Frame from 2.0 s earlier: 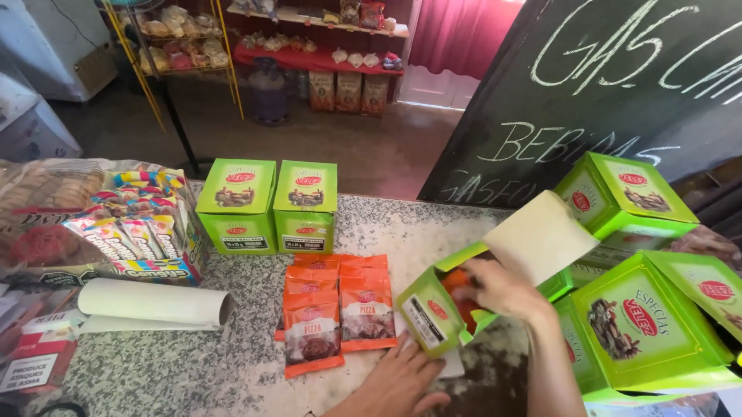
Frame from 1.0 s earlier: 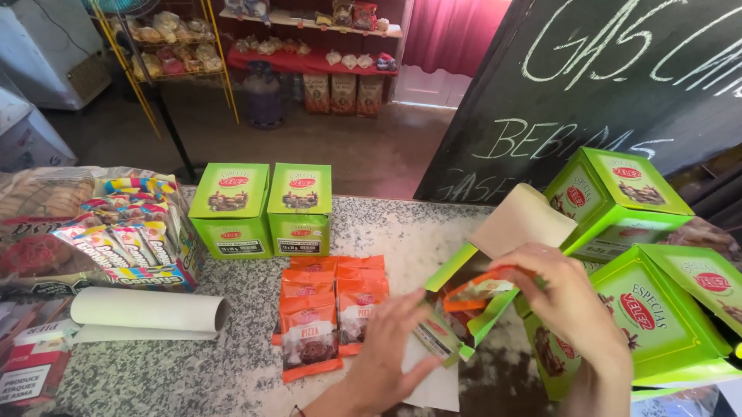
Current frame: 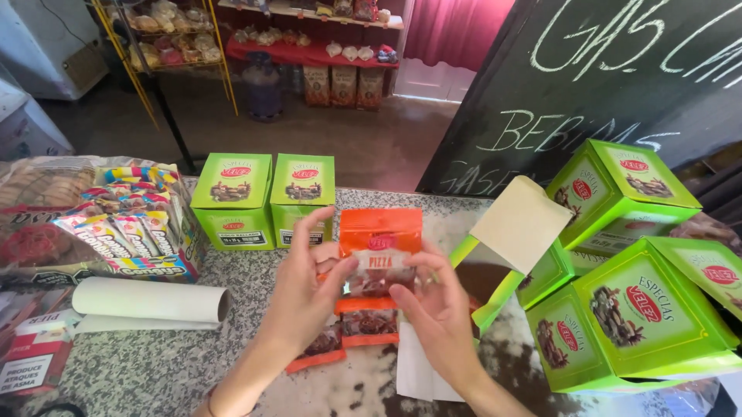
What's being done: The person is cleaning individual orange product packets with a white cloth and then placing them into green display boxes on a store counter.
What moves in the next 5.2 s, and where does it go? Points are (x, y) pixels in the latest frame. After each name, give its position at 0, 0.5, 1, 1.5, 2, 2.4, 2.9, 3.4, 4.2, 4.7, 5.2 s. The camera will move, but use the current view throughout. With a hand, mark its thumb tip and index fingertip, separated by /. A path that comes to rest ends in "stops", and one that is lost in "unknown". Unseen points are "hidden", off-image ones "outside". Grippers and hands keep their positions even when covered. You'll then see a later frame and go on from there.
open green display box: (481, 290) (481, 290) (481, 290) (481, 290) (469, 296) (463, 298) (467, 297) (478, 294) stops
orange pizza seasoning packet: (379, 257) (318, 320) (315, 329) stops
orange pizza seasoning packet: hidden (453, 301) (453, 301) hidden hidden hidden hidden hidden (467, 275) (390, 302) (386, 271)
left hand: (357, 264)/(339, 212) (310, 232)/(278, 186) (311, 232)/(278, 185) (371, 272)/(370, 234) (435, 362)/(445, 321) (429, 362)/(442, 320) (428, 365)/(443, 314) (428, 368)/(451, 318) (440, 346)/(438, 281) (402, 291)/(411, 283) (378, 266)/(350, 226)
right hand: (394, 290)/(401, 269) (326, 329)/(327, 301) (323, 341)/(328, 303) (434, 270)/(429, 274) (459, 302)/(446, 291) (438, 290)/(441, 294) (467, 296)/(453, 291) (472, 297)/(452, 313) (507, 268)/(476, 259) (410, 278)/(400, 272) (396, 272)/(406, 260)

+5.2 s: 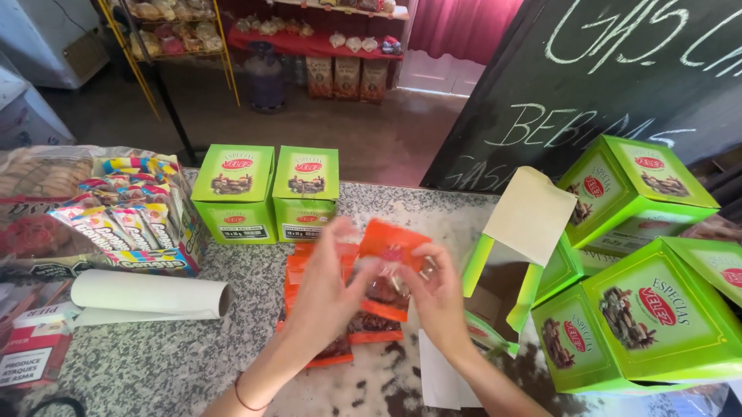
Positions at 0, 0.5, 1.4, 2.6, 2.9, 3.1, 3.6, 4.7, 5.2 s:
orange pizza seasoning packet: (391, 269) (370, 306) (375, 294) (371, 303) (372, 303) (364, 248) (361, 231) (364, 240) (367, 257)
white paper cloth: (443, 376) (443, 376) (447, 357) (426, 186) (438, 199) (417, 199) (333, 234) (357, 207) (337, 219)
left hand: (382, 263)/(354, 222) (364, 251)/(336, 208) (434, 337)/(440, 313) (374, 320)/(379, 291) (366, 311)/(392, 288) (352, 243)/(358, 269) (335, 236)/(361, 236) (331, 231)/(378, 221) (296, 239)/(372, 254)
right hand: (400, 269)/(410, 257) (382, 301)/(385, 282) (461, 391)/(438, 354) (443, 234)/(430, 213) (444, 236)/(442, 220) (438, 241)/(437, 212) (364, 291)/(345, 286) (356, 290)/(362, 240) (333, 342)/(332, 268)

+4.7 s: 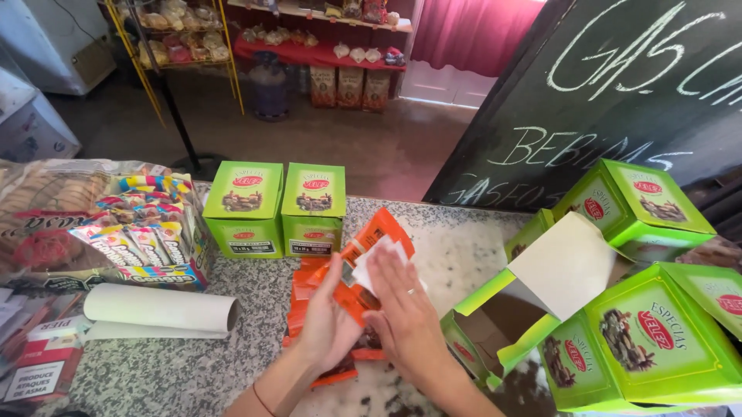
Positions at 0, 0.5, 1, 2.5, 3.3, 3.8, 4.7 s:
orange pizza seasoning packet: (371, 261) (373, 277) (379, 279) (379, 284) (370, 283) (336, 255) (349, 258)
white paper cloth: (380, 264) (360, 290) (361, 273) (386, 284) (412, 290) (361, 299) (374, 282)
left hand: (340, 253)/(385, 242) (305, 259)/(378, 275) (302, 249)/(376, 234) (369, 274)/(377, 238) (366, 267)/(362, 267) (320, 243)/(348, 239) (317, 246)/(378, 253)
right hand: (363, 310)/(369, 261) (342, 364)/(340, 289) (343, 375)/(353, 278) (388, 316)/(388, 257) (391, 284)/(389, 279) (377, 317)/(351, 295) (343, 338)/(356, 271)

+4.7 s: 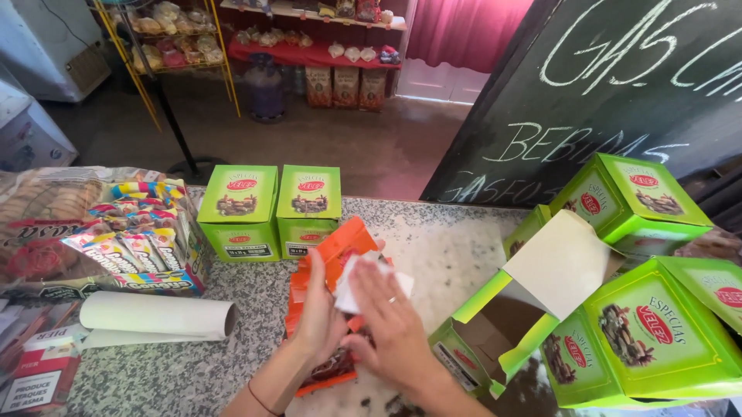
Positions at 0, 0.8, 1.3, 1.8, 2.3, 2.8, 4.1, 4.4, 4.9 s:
open green display box: (489, 332) (489, 332) (489, 332) (489, 332) (489, 332) (489, 332) (466, 311) (475, 309) (475, 309)
orange pizza seasoning packet: (328, 357) (328, 357) (328, 357) (328, 357) (328, 357) (328, 357) (328, 357) (328, 357) (313, 339)
orange pizza seasoning packet: (345, 261) (367, 304) (370, 300) (370, 295) (378, 300) (540, 302) hidden hidden hidden
white paper cloth: (371, 285) (385, 274) (402, 257) (390, 248) (370, 246) (323, 244) (334, 248) (385, 273) (411, 270)
left hand: (313, 250)/(375, 255) (336, 273)/(366, 259) (367, 269)/(367, 281) (360, 262)/(364, 277) (359, 280)/(340, 256) (317, 256)/(318, 222) (338, 259)/(332, 224) (373, 280)/(383, 251) (371, 342)/(327, 288)
right hand: (341, 343)/(352, 275) (354, 348)/(362, 263) (405, 283)/(398, 245) (408, 275)/(394, 266) (373, 304)/(388, 301) (559, 308)/(547, 297) (475, 280)/(469, 261) (406, 293)/(418, 258) (424, 271)/(419, 265)

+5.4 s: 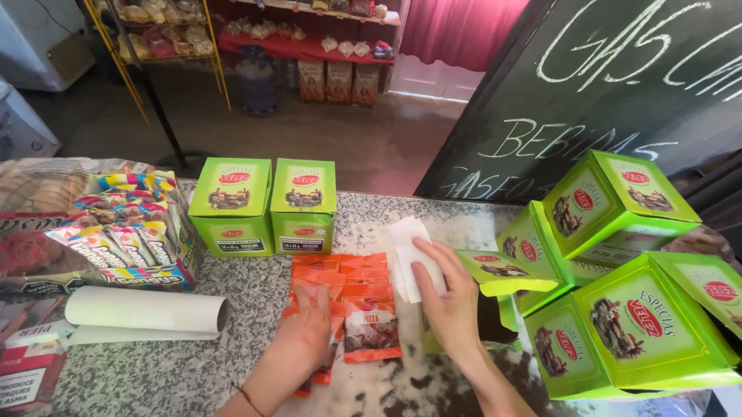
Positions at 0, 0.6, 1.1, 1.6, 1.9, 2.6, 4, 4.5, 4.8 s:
orange pizza seasoning packet: (319, 332) (351, 271) (352, 268) (329, 263) (331, 260) (332, 261) (360, 283) (372, 294) (366, 296)
white paper cloth: (414, 259) (402, 267) (398, 299) (371, 269) (380, 258) (369, 260) (373, 258) (361, 262) (378, 248)
left hand: (313, 353)/(322, 295) (339, 267)/(335, 221) (356, 254)/(360, 256) (322, 244)/(363, 236) (317, 243)/(356, 229) (323, 246)/(362, 232) (327, 257)/(379, 251) (327, 265)/(375, 261) (341, 258)/(377, 252)
right hand: (416, 267)/(415, 241) (393, 280)/(387, 255) (386, 285)/(381, 271) (373, 300)/(365, 275) (397, 292)/(383, 270) (381, 295)/(367, 268) (401, 305)/(369, 262) (382, 309)/(348, 280) (407, 298)/(375, 251)

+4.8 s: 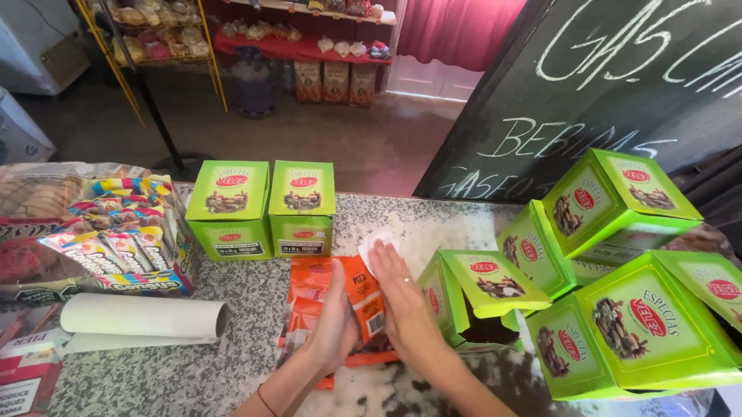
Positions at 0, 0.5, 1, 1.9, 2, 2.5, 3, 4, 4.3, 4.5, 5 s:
orange pizza seasoning packet: (363, 299) (350, 290) (369, 277) (332, 254) (330, 254) (337, 258) (338, 257) (357, 267) (356, 284) (371, 283) (366, 307)
white paper cloth: (376, 249) (360, 272) (408, 297) (355, 290) (347, 301) (385, 265) (354, 292) (359, 282) (376, 265) (357, 287) (378, 263)
left hand: (338, 261)/(374, 253) (305, 267)/(345, 231) (371, 271)/(342, 225) (313, 246)/(351, 241) (310, 243)/(356, 252) (319, 255)/(353, 252) (323, 253)/(355, 273) (334, 256)/(377, 266) (332, 257)/(354, 256) (313, 258)/(374, 283) (358, 264)/(401, 270)
right hand: (405, 299)/(372, 253) (346, 317)/(359, 263) (388, 285)/(386, 268) (376, 311)/(347, 301) (362, 327)/(339, 313) (398, 290)/(380, 266) (374, 317)/(346, 299) (369, 316)/(345, 295) (393, 302)/(369, 267) (374, 328)/(342, 296) (385, 297)/(363, 266)

